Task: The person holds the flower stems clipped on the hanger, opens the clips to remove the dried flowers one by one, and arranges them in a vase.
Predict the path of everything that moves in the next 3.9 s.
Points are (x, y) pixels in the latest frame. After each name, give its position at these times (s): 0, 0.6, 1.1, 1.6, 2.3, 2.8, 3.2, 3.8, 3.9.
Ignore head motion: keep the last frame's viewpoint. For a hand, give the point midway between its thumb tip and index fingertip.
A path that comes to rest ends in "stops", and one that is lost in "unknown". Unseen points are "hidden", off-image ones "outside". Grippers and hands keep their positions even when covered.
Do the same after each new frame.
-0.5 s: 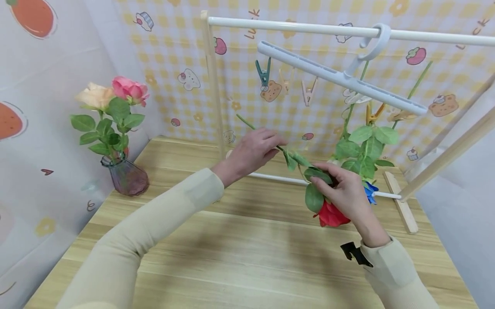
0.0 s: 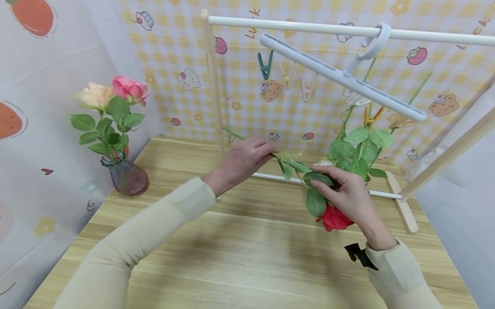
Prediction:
red rose: (313, 182) (293, 183) (281, 179) (278, 178) (271, 170) (264, 166) (245, 155) (190, 120) (174, 106)
white rose: (336, 149) (336, 149) (336, 149) (336, 149) (319, 144) (312, 140) (310, 150) (307, 152) (306, 153)
left hand: (273, 154) (243, 162) (227, 165) (222, 165) (215, 165) (208, 165) (191, 162) (143, 145) (133, 139)
right hand: (309, 177) (343, 146) (342, 128) (342, 132) (319, 142) (310, 144) (313, 146) stops

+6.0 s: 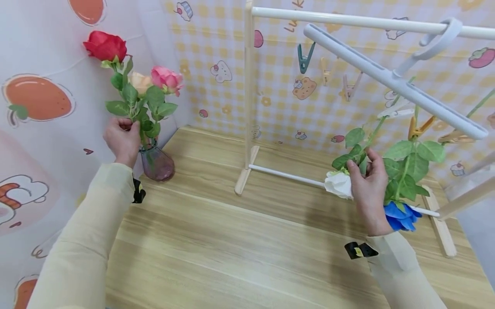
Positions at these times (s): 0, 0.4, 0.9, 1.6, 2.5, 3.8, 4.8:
red rose: (120, 79) (123, 91) (124, 94) stops
white rose: (352, 159) (353, 159) (353, 160) (356, 162) (362, 171) (369, 178) (367, 181)
white clothespin: (396, 112) (396, 112) (396, 112) (396, 112) (396, 112) (405, 115) (404, 117)
left hand: (129, 121) (131, 131) (131, 136) (234, 141) (380, 117) (406, 115) (407, 117)
right hand: (356, 153) (357, 154) (357, 154) (360, 157) (364, 164) (370, 169) (367, 174)

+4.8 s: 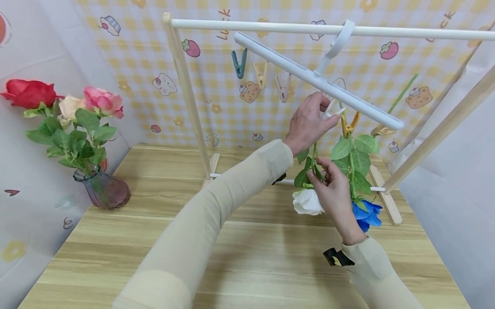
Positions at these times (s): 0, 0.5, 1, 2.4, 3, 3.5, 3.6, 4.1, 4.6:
white rose: (310, 173) (308, 177) (313, 183) (269, 185) (249, 171) (219, 161) (212, 157) (156, 134) (88, 94)
deep blue rose: (358, 178) (358, 178) (358, 178) (348, 169) (338, 166) (335, 168) stops
left hand: (333, 110) (329, 108) (303, 130) (215, 174) (195, 174) (169, 177) (161, 177) (113, 170) (72, 144)
right hand: (309, 166) (307, 168) (313, 176) (351, 174) (341, 171) stops

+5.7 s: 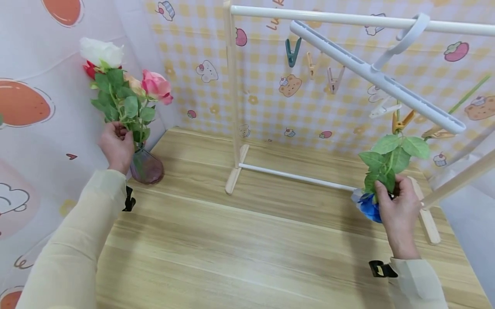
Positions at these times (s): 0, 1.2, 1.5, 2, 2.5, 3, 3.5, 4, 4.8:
white rose: (111, 84) (124, 98) (120, 104) (120, 107) (121, 114) stops
left hand: (120, 126) (127, 141) (126, 147) (128, 147) (128, 148) (195, 154) (279, 148) (352, 134) (400, 124)
right hand: (384, 180) (382, 179) (382, 179) (381, 179) (382, 179) (381, 180) (382, 182) (378, 183) (374, 184)

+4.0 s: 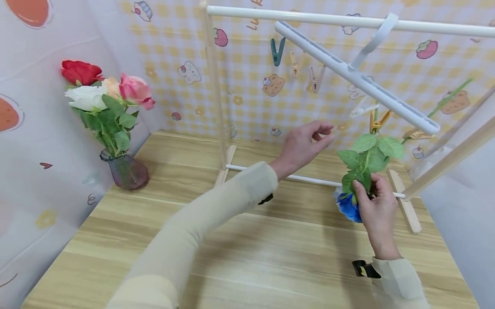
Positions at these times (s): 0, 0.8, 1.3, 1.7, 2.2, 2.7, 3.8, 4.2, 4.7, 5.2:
deep blue rose: (360, 174) (358, 177) (357, 178) (355, 180) (353, 186) (350, 187) (334, 199) (308, 199) (298, 193) (294, 189)
pale blue-white rose: (340, 195) (340, 195) (340, 195) (340, 195) (340, 195) (340, 195) (340, 195) (340, 195) (340, 195) (354, 172)
left hand: (333, 133) (377, 121) (379, 119) (378, 122) (377, 121) (372, 124) (290, 164) (260, 170) (248, 170) (244, 170)
right hand: (359, 179) (356, 180) (354, 181) (353, 183) (349, 190) (343, 190) (375, 195) (385, 192) (370, 184) (356, 179)

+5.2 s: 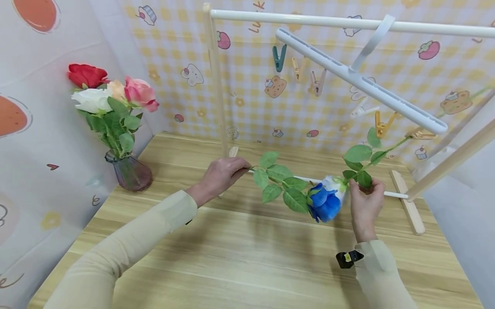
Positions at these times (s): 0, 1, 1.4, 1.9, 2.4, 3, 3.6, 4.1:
deep blue rose: (296, 190) (237, 158) (205, 135) (154, 92) (106, 69) (103, 77) (118, 99) (112, 114)
pale blue-white rose: (356, 173) (359, 177) stops
left hand: (246, 170) (190, 163) (159, 152) (123, 131) (104, 121) (101, 126) (109, 143) (107, 153)

